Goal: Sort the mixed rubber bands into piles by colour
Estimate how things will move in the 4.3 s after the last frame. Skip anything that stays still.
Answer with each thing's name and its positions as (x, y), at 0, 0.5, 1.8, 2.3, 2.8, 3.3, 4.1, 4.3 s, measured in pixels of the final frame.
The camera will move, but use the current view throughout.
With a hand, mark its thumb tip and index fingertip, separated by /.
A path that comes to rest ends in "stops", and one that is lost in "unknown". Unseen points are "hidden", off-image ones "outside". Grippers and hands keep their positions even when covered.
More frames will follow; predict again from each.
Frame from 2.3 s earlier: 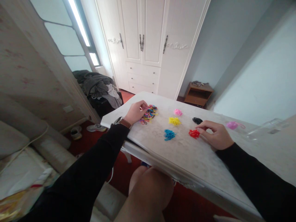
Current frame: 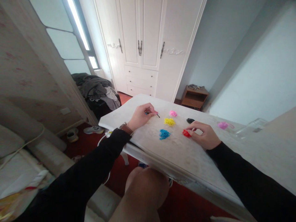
black rubber band: (158, 115) (182, 119) (195, 122) hidden hidden hidden hidden hidden
left hand: (157, 113)/(153, 113) (184, 118)/(179, 114) (180, 120)/(177, 118) (180, 122)/(178, 119) (181, 117)/(177, 115) (182, 119)/(178, 115) (183, 117)/(177, 115) (179, 111)/(174, 111)
right hand: (187, 130)/(186, 132) (185, 132)/(180, 123) (197, 123)/(194, 120) (183, 131)/(179, 124) (181, 135)/(175, 131) (181, 133)/(175, 129) (182, 131)/(177, 125) (180, 136)/(174, 129)

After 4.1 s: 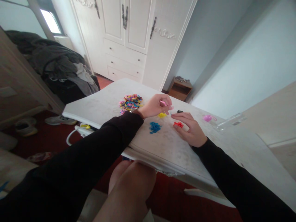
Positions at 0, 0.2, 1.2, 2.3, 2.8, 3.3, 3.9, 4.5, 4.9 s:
black rubber band: hidden hidden hidden hidden (148, 89) (163, 111) (162, 119) stops
left hand: (176, 110)/(169, 106) (172, 103)/(167, 101) (165, 104)/(165, 106) (134, 95)/(139, 89) (147, 91)/(146, 88) (165, 116)/(161, 108) (164, 122)/(163, 114) stops
right hand: (174, 125)/(169, 118) (172, 130)/(166, 122) (169, 137)/(162, 134) (172, 133)/(168, 133) (172, 133)/(168, 132) (171, 130)/(166, 119) (169, 133)/(163, 120) (171, 131)/(165, 119) (173, 128)/(167, 117)

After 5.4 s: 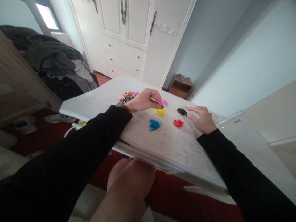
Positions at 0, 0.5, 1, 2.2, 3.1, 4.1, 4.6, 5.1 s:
black rubber band: (162, 107) (163, 107) (164, 112) (186, 114) hidden hidden hidden hidden
black rubber band: hidden hidden hidden hidden hidden (160, 117) (160, 117) (159, 104)
left hand: (164, 111)/(160, 104) (164, 111)/(161, 105) (164, 116)/(162, 109) (163, 117)/(162, 109) (161, 121)/(163, 116) (161, 120)/(163, 115) (161, 120)/(163, 115) (164, 104)/(159, 101)
right hand: (187, 114)/(185, 110) (184, 115)/(181, 111) (168, 128)/(162, 115) (189, 111)/(188, 113) (186, 113)/(183, 114) (174, 124)/(170, 122) (167, 129)/(160, 121) (169, 119)/(166, 112)

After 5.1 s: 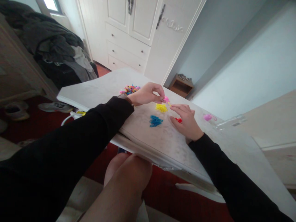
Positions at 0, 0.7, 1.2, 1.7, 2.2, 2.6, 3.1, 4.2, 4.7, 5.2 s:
black rubber band: (163, 101) (164, 106) (172, 103) (186, 112) hidden hidden hidden hidden hidden hidden
left hand: (168, 101)/(163, 98) (169, 108)/(167, 102) (169, 104)/(165, 100) (164, 96)/(165, 98) (167, 106)/(169, 102) (165, 109)/(171, 105) (166, 96)/(165, 95) (159, 99)/(158, 99) (154, 83)/(152, 85) (119, 91)/(121, 92)
right hand: (170, 116)/(168, 110) (167, 119)/(162, 110) (176, 112)/(172, 107) (193, 107)/(188, 112) (175, 118)/(170, 113) (168, 123)/(161, 114) (193, 108)/(186, 118) (176, 124)/(176, 125) (179, 120)/(177, 118) (181, 117)/(178, 118)

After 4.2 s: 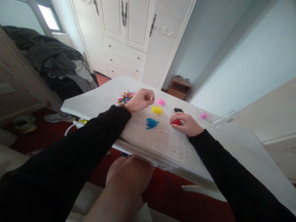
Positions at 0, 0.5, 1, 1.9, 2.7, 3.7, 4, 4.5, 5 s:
pink rubber band: hidden hidden hidden hidden (118, 101) (115, 103) (116, 101) (172, 102) (173, 104)
left hand: (153, 103)/(152, 103) (146, 88)/(145, 90) (116, 98)/(117, 99) (117, 101)/(118, 101) (117, 97)/(120, 99) (117, 98)/(116, 99) (120, 96)/(118, 98) (174, 102)/(173, 102) (174, 103)/(173, 103)
right hand: (172, 125)/(172, 125) (174, 121)/(172, 119) (176, 118)/(174, 119) (176, 117)/(175, 119) (176, 118)/(174, 120) (176, 118)/(174, 120) (176, 118)/(174, 120) (177, 114)/(176, 115) (175, 116)/(172, 110)

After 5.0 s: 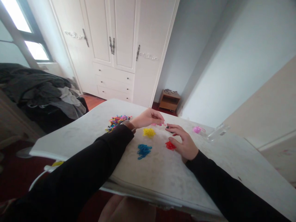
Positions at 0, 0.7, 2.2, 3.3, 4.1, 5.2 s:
pink rubber band: (164, 125) (162, 121) (153, 120) hidden hidden hidden
black rubber band: hidden hidden hidden hidden (150, 124) (172, 129)
left hand: (165, 124)/(165, 124) (165, 120)/(163, 120) (154, 117)/(154, 118) (131, 118)/(132, 116) (155, 124)/(154, 119) (162, 130)/(162, 125)
right hand: (168, 137)/(164, 131) (173, 133)/(173, 140) (175, 133)/(174, 142) (173, 134)/(173, 143) (171, 136)/(170, 141) (175, 131)/(172, 131)

